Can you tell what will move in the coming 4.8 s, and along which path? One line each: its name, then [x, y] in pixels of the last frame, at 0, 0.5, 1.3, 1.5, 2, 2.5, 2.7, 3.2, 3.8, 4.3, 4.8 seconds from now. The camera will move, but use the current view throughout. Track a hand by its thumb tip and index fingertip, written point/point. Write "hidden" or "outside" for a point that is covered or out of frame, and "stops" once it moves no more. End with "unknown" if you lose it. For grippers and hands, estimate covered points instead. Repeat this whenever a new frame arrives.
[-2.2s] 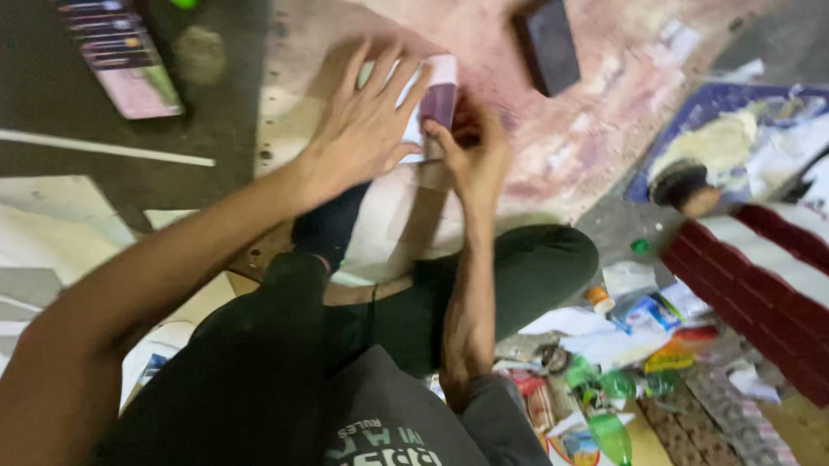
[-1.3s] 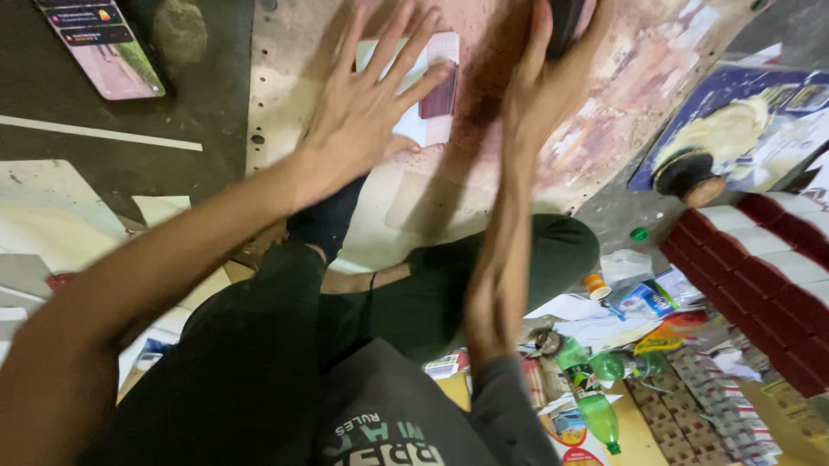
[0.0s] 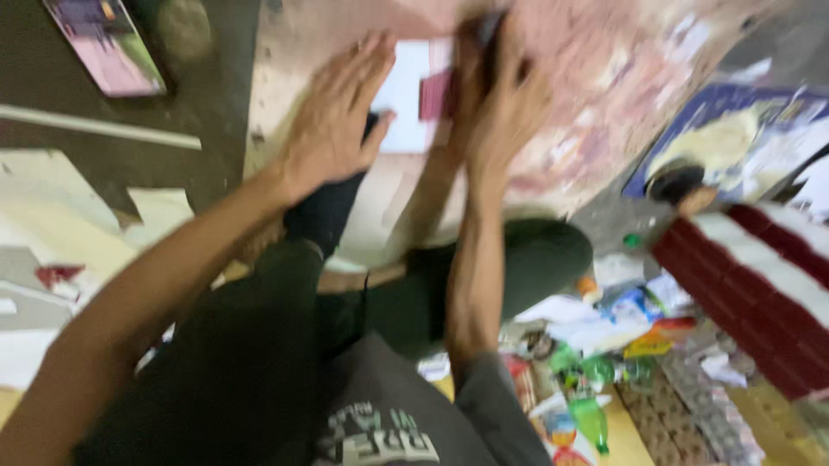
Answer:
dark rectangular block: [494, 49] [569, 18] stops
stack of red and white die-cut cards: [412, 96] [385, 132] [431, 116] [431, 118] [361, 138] [362, 136] [361, 137] [421, 93] [372, 92] [411, 91] [411, 99]
left hand: [391, 115]/[389, 53] [390, 121]/[384, 100] [392, 121]/[406, 96] [398, 112]/[408, 90] [319, 182]/[340, 134] [315, 165]/[357, 135] [317, 168]/[350, 131] [379, 146]/[404, 99] [346, 109]/[349, 102] [418, 122]/[412, 88] [428, 113]/[412, 72]
right hand: [472, 69]/[509, 36] [401, 131]/[411, 92] [421, 119]/[487, 93] [426, 127]/[482, 102] [389, 169]/[433, 130] [380, 192]/[405, 108] [379, 185]/[434, 122] [450, 119]/[460, 114] [354, 136]/[370, 104] [422, 145]/[432, 101] [586, 104]/[635, 64]

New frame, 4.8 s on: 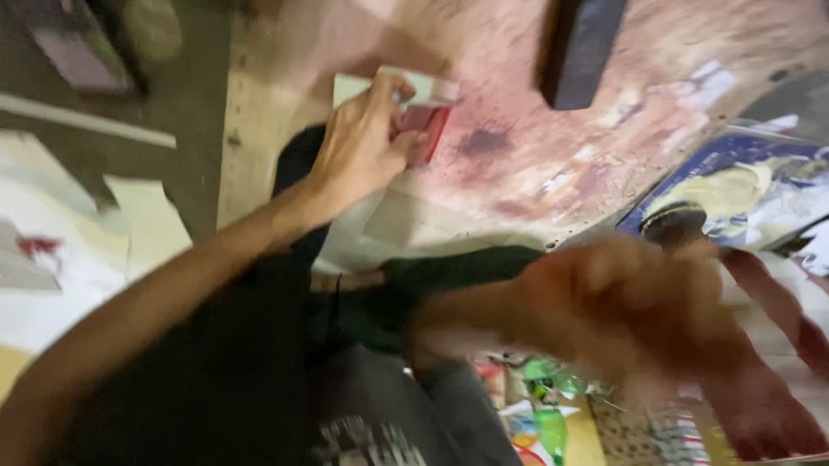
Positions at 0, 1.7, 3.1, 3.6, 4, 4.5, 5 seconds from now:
dark rectangular block: [582, 49] hidden hidden [455, 114] [462, 97] [518, 65] [578, 80]
stack of red and white die-cut cards: [404, 114] [432, 109] [411, 98] [405, 94] [402, 95] [404, 98] [399, 101]
left hand: [421, 130]/[407, 86] [446, 129]/[436, 104] [392, 182]/[423, 129] [388, 178]/[402, 129] [382, 173]/[400, 117] [371, 150]/[373, 100] [375, 125]/[381, 74]
right hand: [581, 164]/[639, 131] [433, 135]/[436, 128] [565, 28]/[616, 20] [467, 111]/[518, 93] [458, 102]/[506, 80] [480, 94]/[519, 75] [408, 126]/[441, 102]

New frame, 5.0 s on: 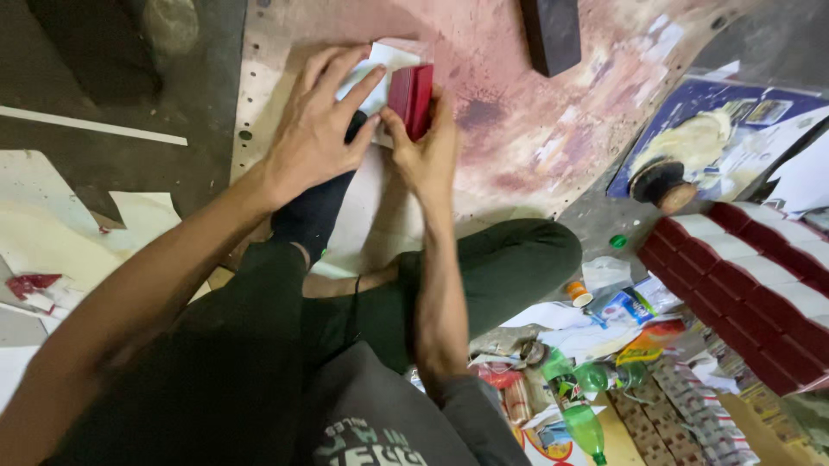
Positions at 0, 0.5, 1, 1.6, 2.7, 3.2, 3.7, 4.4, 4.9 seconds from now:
dark rectangular block: [552, 28] [552, 28] [552, 28] [552, 28] [552, 28] [552, 28] [523, 61] [489, 100] [430, 107]
stack of red and white die-cut cards: [392, 93] [411, 111] [405, 104] [404, 97] [407, 100] [405, 102] [413, 99] [415, 98] [407, 91]
left hand: [373, 116]/[376, 66] [397, 115]/[388, 94] [383, 127]/[380, 114] [384, 182]/[422, 124] [394, 179]/[433, 122] [398, 176]/[438, 122] [400, 173]/[436, 124] [398, 173]/[408, 118] [390, 151]/[387, 98]
right hand: [402, 118]/[428, 94] [433, 134]/[449, 119] [418, 112]/[429, 106] [430, 156]/[467, 94] [455, 130]/[463, 91] [553, 96]/[528, 77] unknown

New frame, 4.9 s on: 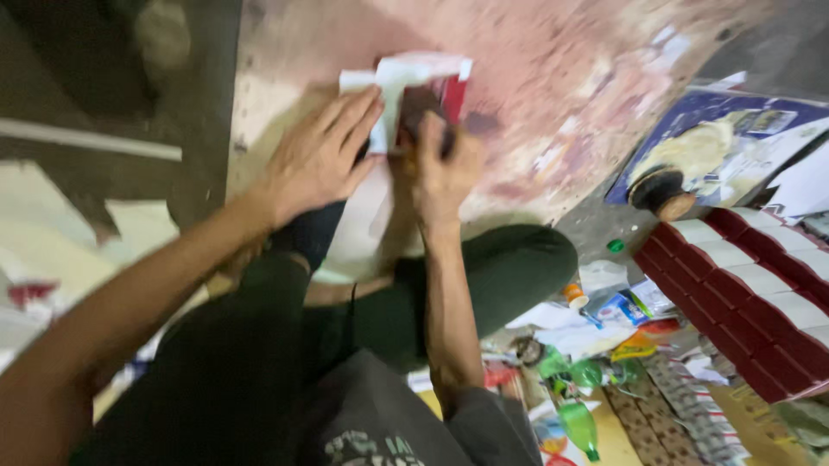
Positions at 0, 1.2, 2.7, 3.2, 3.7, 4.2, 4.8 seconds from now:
dark rectangular block: [427, 119] [564, 58] stops
stack of red and white die-cut cards: [404, 98] [419, 132] [397, 130] [403, 133] [384, 112] [349, 146] [357, 150]
left hand: [387, 159]/[384, 104] [396, 130]/[414, 109] [375, 141]/[400, 86] [390, 140]/[404, 103] [368, 117]/[370, 85] [317, 156]/[340, 136] [312, 172]/[348, 139]
right hand: [428, 127]/[457, 107] [422, 143]/[458, 112] [398, 143]/[481, 116] [384, 125]/[464, 107] [413, 145]/[461, 110] [371, 198]/[390, 110] [400, 168]/[414, 156]

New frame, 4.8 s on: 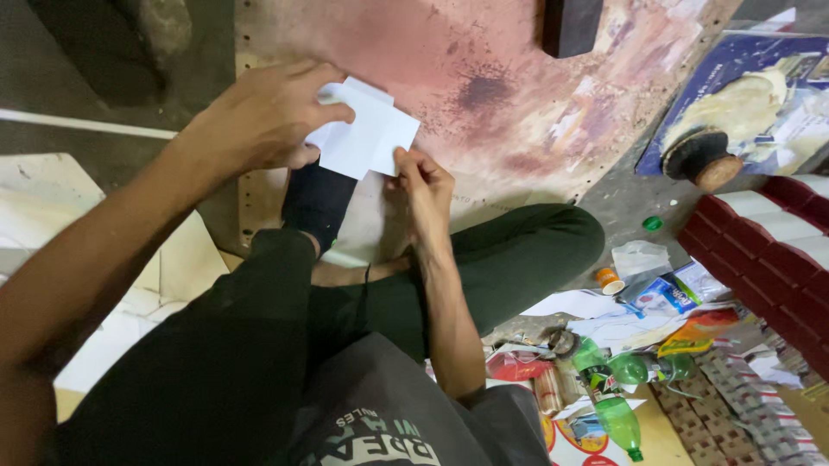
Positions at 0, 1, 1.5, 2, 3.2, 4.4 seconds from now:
stack of red and white die-cut cards: [363, 127] [379, 84] [385, 86] [405, 93] [427, 92] [402, 89]
left hand: [319, 151]/[351, 115] [361, 109]/[346, 90] [384, 119]/[375, 96] [414, 103]/[398, 89] [427, 89]/[413, 60] [379, 185]/[414, 116]
right hand: [406, 143]/[422, 131] [364, 122]/[374, 109] [392, 126]/[406, 86] [428, 125]/[428, 83] [525, 125]/[523, 111] [491, 62]/[530, 52]

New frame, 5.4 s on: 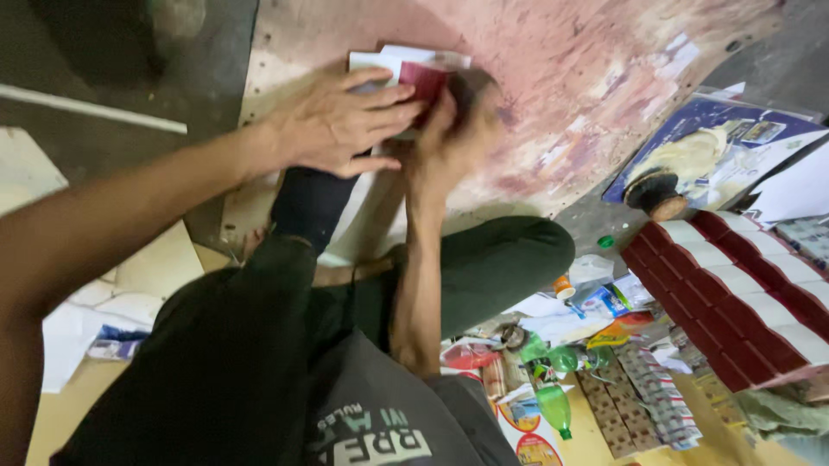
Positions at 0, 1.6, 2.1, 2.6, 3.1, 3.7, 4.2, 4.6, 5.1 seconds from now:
dark rectangular block: [469, 96] [522, 40] [539, 43] [557, 46] stops
stack of red and white die-cut cards: [412, 88] [415, 93] outside outside hidden hidden hidden hidden hidden
stack of white die-cut cards: hidden hidden hidden hidden [405, 108] [410, 94] [345, 139] [354, 140] [354, 135]
left hand: [392, 167]/[408, 115] [401, 134]/[385, 59] outside outside [367, 108]/[399, 68] [361, 105]/[393, 73] [297, 144]/[327, 108] [306, 155]/[339, 125] [308, 151]/[332, 127]
right hand: [459, 100]/[503, 93] [483, 68]/[525, 45] outside outside [441, 116]/[467, 85] [423, 119]/[457, 93] [392, 172]/[378, 100] [399, 168]/[389, 91] [382, 178]/[419, 113]

